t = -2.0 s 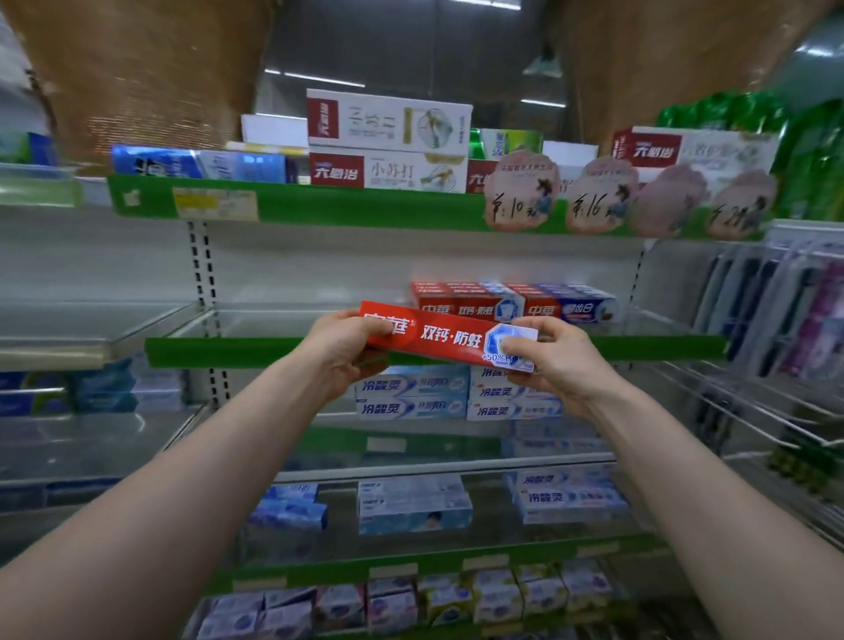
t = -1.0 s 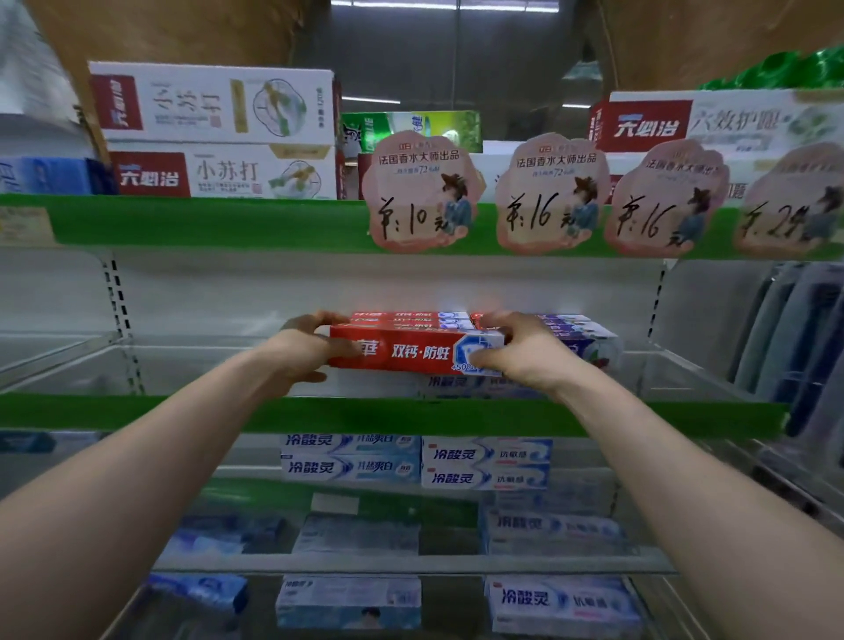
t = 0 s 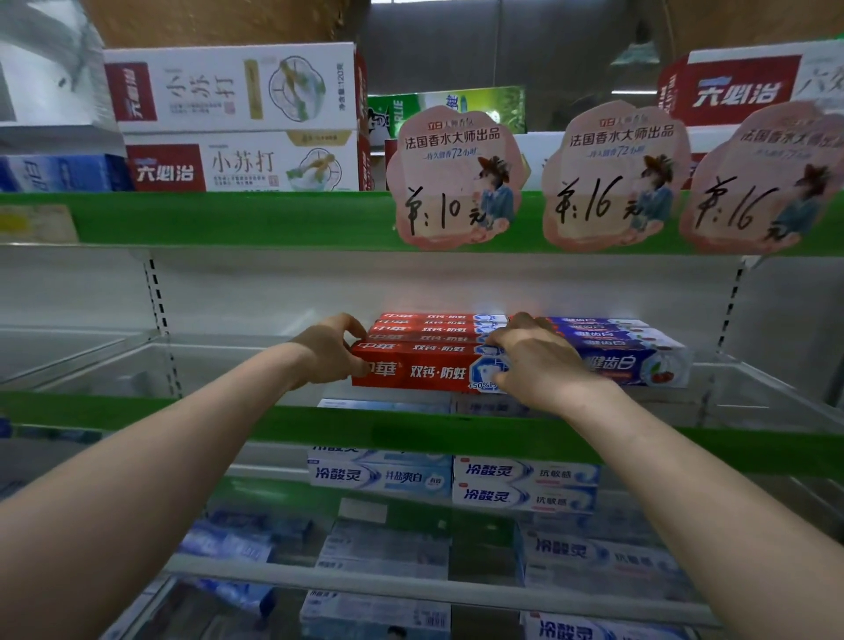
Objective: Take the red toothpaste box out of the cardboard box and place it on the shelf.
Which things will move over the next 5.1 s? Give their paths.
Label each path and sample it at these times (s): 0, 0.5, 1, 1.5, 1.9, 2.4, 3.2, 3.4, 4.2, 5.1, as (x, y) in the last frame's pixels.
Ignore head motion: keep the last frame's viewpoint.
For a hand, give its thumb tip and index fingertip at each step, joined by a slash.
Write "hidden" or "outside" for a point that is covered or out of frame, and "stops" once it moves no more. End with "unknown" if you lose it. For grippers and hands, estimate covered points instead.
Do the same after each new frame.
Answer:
left hand: (373, 367)/(369, 336) (394, 359)/(394, 325) (415, 356)/(411, 326) (402, 325)/(398, 316) (194, 503)/(186, 483) outside unknown
right hand: (491, 367)/(486, 331) (517, 365)/(497, 342) (501, 351)/(490, 348) (413, 328)/(412, 318) (230, 511)/(219, 510) outside unknown

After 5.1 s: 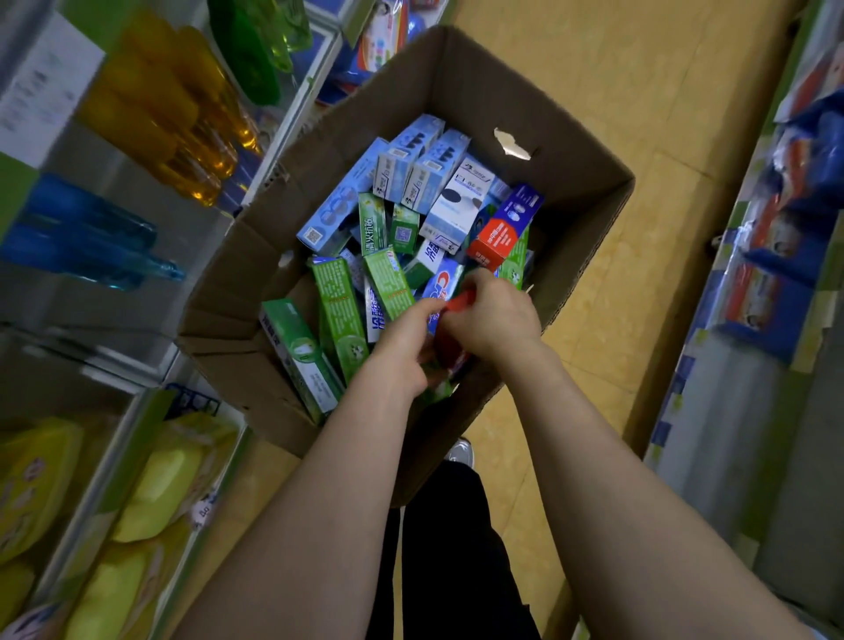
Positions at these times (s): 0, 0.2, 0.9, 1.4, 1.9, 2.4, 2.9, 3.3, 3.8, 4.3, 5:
red toothpaste box: (452, 330) (459, 308) (597, 230) outside hidden hidden hidden hidden hidden hidden hidden
left hand: (450, 310)/(456, 319) (443, 292)/(456, 309) (490, 220)/(485, 234) outside unknown
right hand: (441, 308)/(462, 281) (445, 258)/(460, 234) (745, 166)/(737, 161) unknown

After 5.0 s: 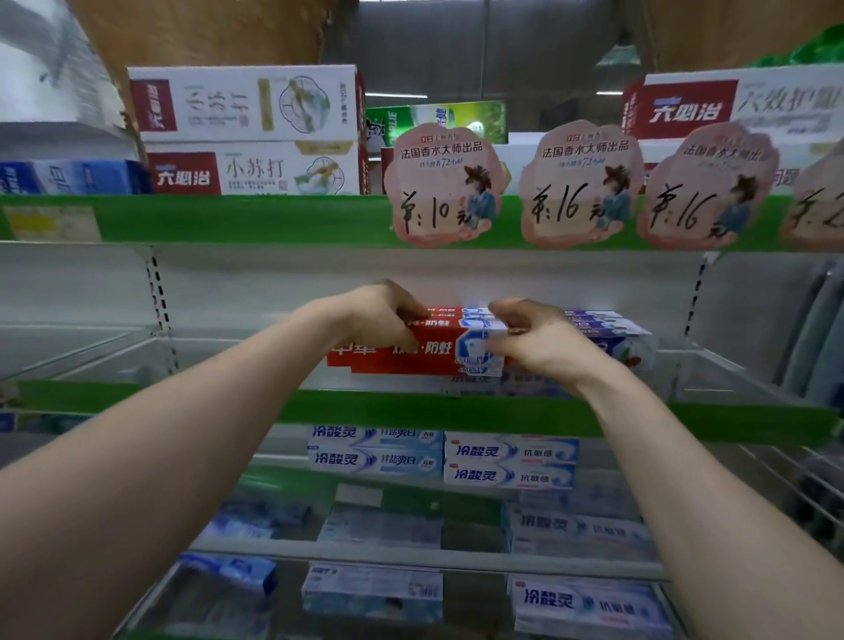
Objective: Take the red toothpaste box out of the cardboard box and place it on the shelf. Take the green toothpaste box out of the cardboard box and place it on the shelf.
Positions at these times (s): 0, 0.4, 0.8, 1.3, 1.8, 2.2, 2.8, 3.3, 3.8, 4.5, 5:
red toothpaste box: (415, 350) (410, 367) (423, 368) (427, 366) (426, 370) (423, 369) (389, 388) (389, 388) hidden hidden hidden
left hand: (421, 342)/(438, 316) (381, 371)/(389, 319) (376, 373)/(368, 335) (376, 371)/(366, 357) (372, 362)/(360, 357) (369, 360)/(365, 358) (356, 341)/(355, 325) (120, 582)/(110, 557) outside unknown
right hand: (487, 341)/(490, 303) (480, 367)/(478, 336) (484, 378)/(490, 339) (490, 377)/(497, 343) (497, 365)/(493, 336) (497, 360)/(497, 344) (394, 346)/(386, 340) (169, 546)/(143, 572) outside unknown

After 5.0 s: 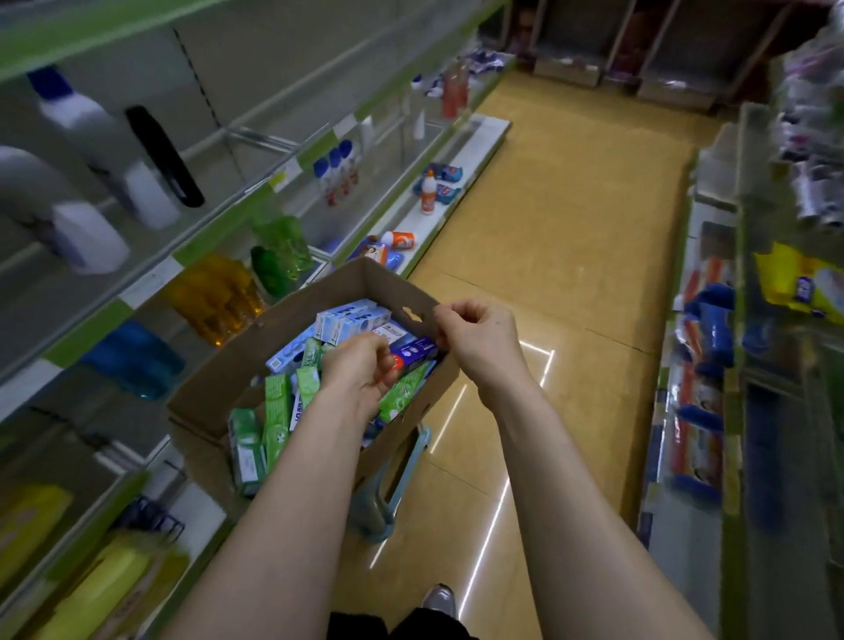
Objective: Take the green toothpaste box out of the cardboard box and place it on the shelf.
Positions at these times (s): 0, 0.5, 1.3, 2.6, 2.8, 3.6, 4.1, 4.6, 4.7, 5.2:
red and blue toothpaste box: (410, 355) (410, 355) (405, 358) (430, 251) (463, 221) (807, 194) outside hidden hidden hidden
left hand: (386, 347)/(387, 341) (377, 353)/(377, 351) (380, 360)/(374, 369) (405, 245)/(401, 242) (425, 216)/(422, 209) (676, 157)/(664, 141) outside unknown
right hand: (436, 301)/(431, 316) (411, 300)/(409, 308) (385, 357)/(388, 353) (415, 241)/(421, 251) (444, 216)/(449, 223) (756, 191)/(751, 186) outside unknown

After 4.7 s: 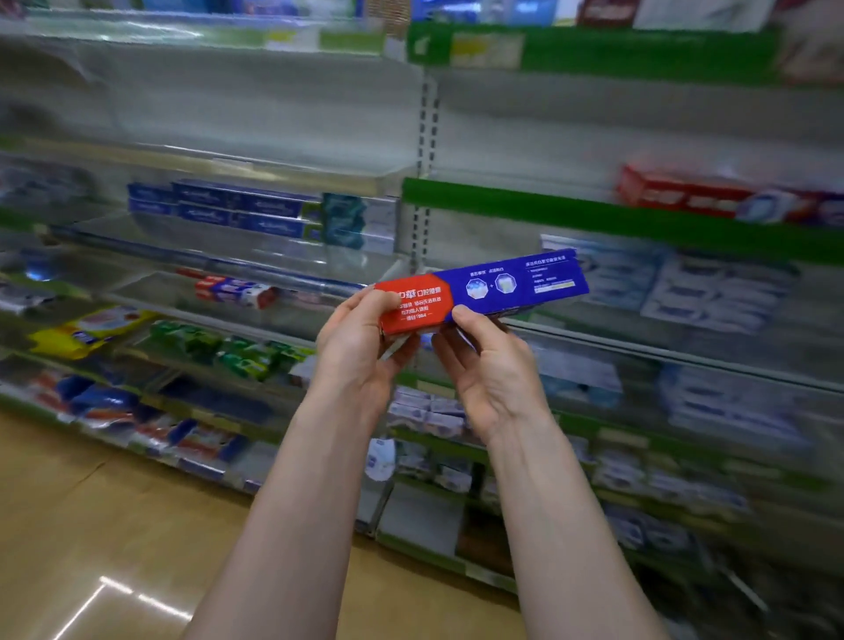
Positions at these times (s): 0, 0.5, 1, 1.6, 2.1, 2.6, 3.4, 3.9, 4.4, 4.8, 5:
red and blue toothpaste box: (480, 290) outside outside outside outside outside outside outside outside outside outside
left hand: (403, 298)/(390, 291) (736, 346)/(703, 333) outside outside outside outside outside outside outside outside outside/(835, 196)
right hand: (448, 307)/(457, 301) (813, 378)/(809, 368) outside outside outside outside outside outside outside outside outside

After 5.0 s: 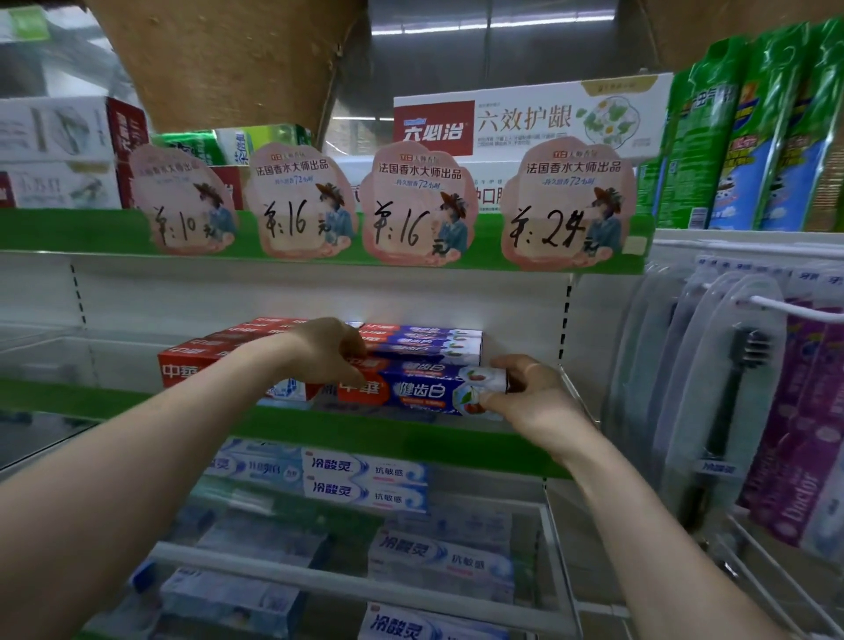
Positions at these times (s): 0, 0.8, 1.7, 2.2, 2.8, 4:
red and blue toothpaste box: (417, 387) (407, 377) (406, 377) (405, 377) (408, 379) (400, 375)
left hand: (369, 380)/(368, 356) (342, 374)/(338, 353) (376, 364)/(383, 343) (393, 365)/(395, 343) (393, 372)/(379, 342) (347, 393)/(329, 333)
right hand: (473, 395)/(482, 368) (464, 385)/(474, 346) (466, 381)/(465, 349) (461, 374)/(461, 358) (462, 378)/(462, 360) (469, 376)/(471, 340)

